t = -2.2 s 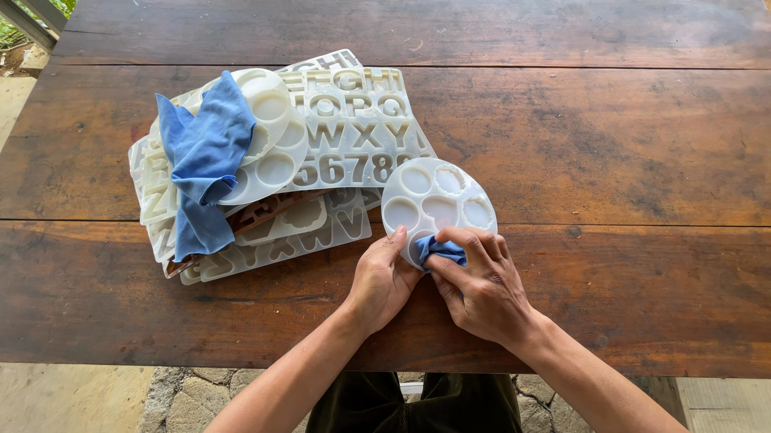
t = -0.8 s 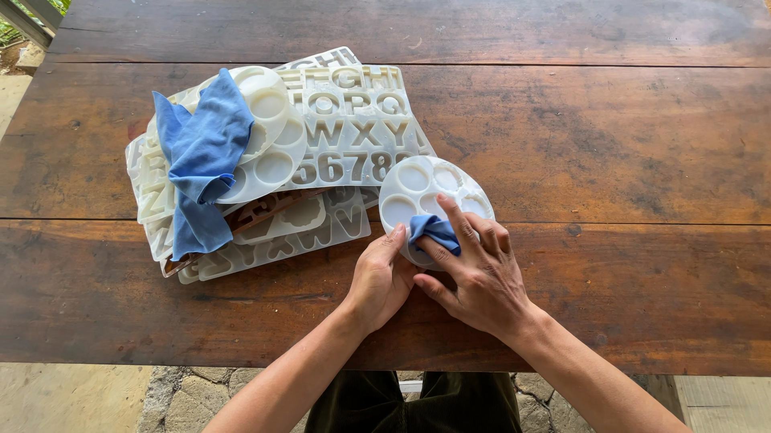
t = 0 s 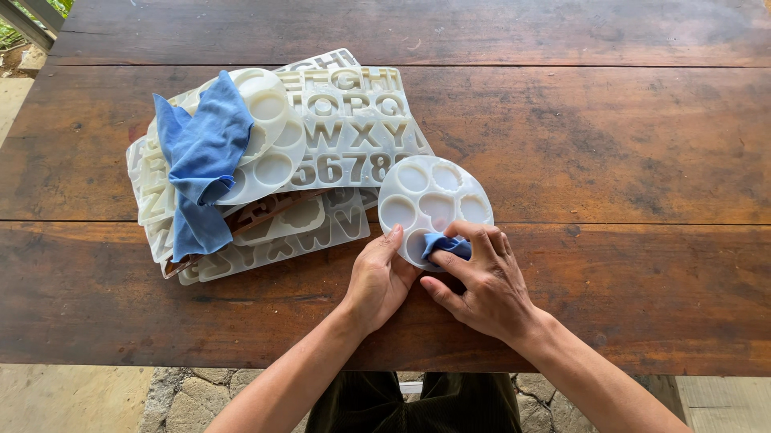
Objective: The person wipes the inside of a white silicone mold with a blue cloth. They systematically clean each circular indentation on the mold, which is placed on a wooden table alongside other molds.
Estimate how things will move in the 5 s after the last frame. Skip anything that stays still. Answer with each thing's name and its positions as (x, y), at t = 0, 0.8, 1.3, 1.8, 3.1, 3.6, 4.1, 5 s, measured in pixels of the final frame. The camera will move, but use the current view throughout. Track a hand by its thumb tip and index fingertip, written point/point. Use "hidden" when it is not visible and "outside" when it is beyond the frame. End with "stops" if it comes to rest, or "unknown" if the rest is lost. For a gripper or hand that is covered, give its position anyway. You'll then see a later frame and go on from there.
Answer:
small blue cloth: (447, 247) (434, 244) (446, 241) (449, 247) hidden (451, 279) (448, 276) (463, 279)
left hand: (397, 225)/(419, 223) (400, 223)/(427, 223) (395, 221)/(420, 217) (394, 224)/(418, 222) (413, 231)/(437, 225) (412, 231)/(437, 228) (418, 233)/(442, 223) (409, 235)/(432, 231)
right hand: (422, 281)/(434, 260) (413, 279)/(416, 238) (421, 271)/(430, 236) (424, 273)/(437, 248) (439, 264)/(435, 258) (431, 275)/(433, 262) (429, 275)/(432, 266) (433, 278)/(440, 273)

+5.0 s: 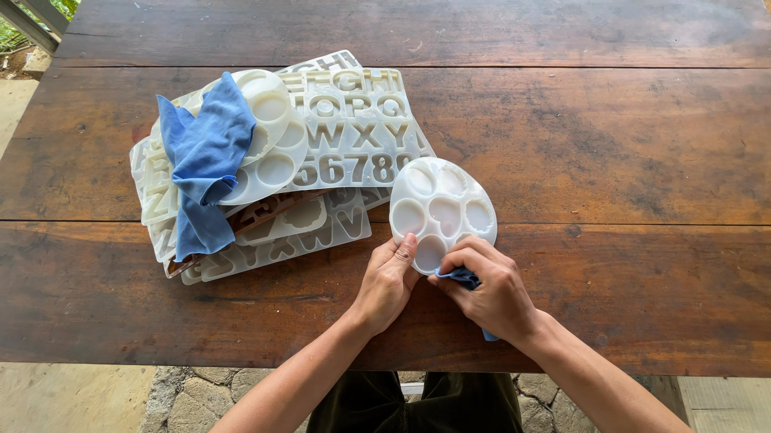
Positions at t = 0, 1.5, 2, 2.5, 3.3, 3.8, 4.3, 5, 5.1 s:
round white silicone mold: (443, 216) (446, 215) (443, 214) (436, 215) (435, 213) (430, 209) stops
small blue cloth: (464, 279) (462, 293) (463, 294) (467, 270) (478, 251) (464, 244) (467, 240) (449, 243) (449, 243)
left hand: (409, 235)/(432, 231) (411, 236)/(433, 234) (408, 230)/(434, 227) (396, 222)/(427, 216) (415, 231)/(437, 219) (407, 229)/(429, 217) (403, 227)/(424, 215) (405, 229)/(418, 211) (416, 231)/(424, 209)
right hand: (434, 277)/(441, 272) (437, 270)/(425, 265) (442, 261)/(439, 257) (497, 209)/(501, 201) (486, 228)/(488, 229) (437, 269)/(450, 246) (462, 254)/(464, 235) (444, 271)/(440, 243) (444, 272)/(440, 242)

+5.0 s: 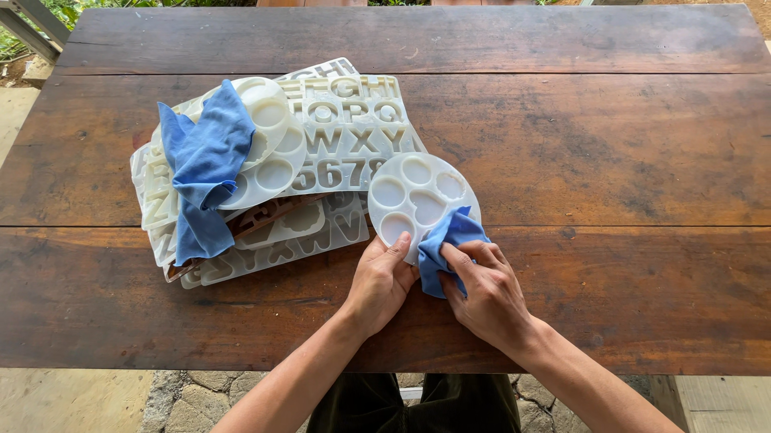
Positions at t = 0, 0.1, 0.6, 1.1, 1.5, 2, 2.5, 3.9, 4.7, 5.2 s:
round white silicone mold: (425, 208) (427, 209) (435, 211) (435, 211) (440, 215) stops
small blue cloth: (447, 245) (447, 245) (433, 251) (443, 249) (441, 252) (443, 246) (442, 240) (459, 226) (451, 230) (453, 220)
left hand: (404, 232)/(417, 214) (414, 234)/(422, 213) (399, 233)/(419, 230) (400, 231)/(423, 229) (407, 233)/(428, 238) (402, 231)/(421, 239) (406, 232)/(426, 237) (408, 231)/(431, 229) (405, 237)/(424, 240) (405, 230)/(426, 231)
right hand: (442, 273)/(438, 246) (443, 274)/(438, 245) (426, 283)/(423, 246) (448, 270)/(442, 238) (420, 285)/(436, 240) (441, 274)/(435, 247) (445, 269)/(432, 238) (429, 268)/(445, 272) (421, 284)/(436, 283) (437, 273)/(441, 262)

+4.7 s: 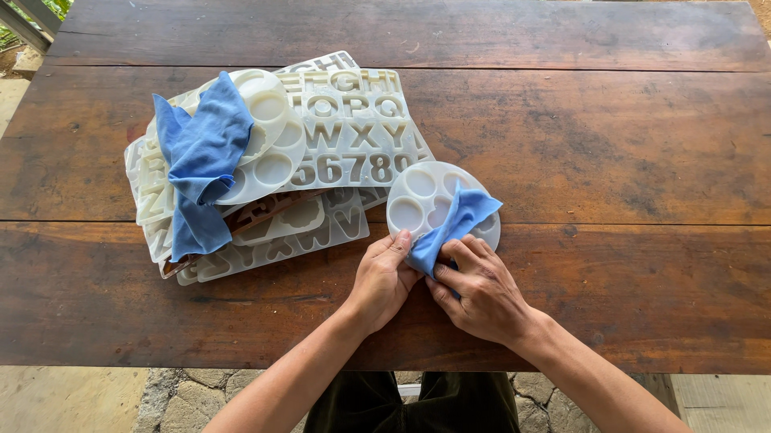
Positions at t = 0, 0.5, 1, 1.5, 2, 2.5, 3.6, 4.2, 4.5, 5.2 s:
right hand: (422, 281)/(436, 280) (437, 269)/(441, 259) (430, 261)/(438, 253) (437, 264)/(445, 258) (428, 268)/(432, 257) (433, 275)/(438, 261) (442, 278)/(434, 272) (447, 274)/(435, 271) (454, 265)/(443, 263) (447, 263)/(433, 249)

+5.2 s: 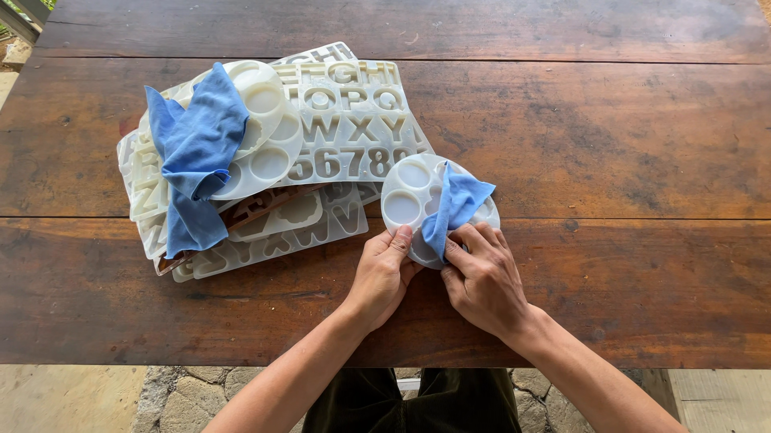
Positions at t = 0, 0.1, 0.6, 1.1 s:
right hand: (449, 259)/(434, 244) (446, 260)/(432, 249) (439, 266)/(434, 268) (438, 274)/(439, 282)

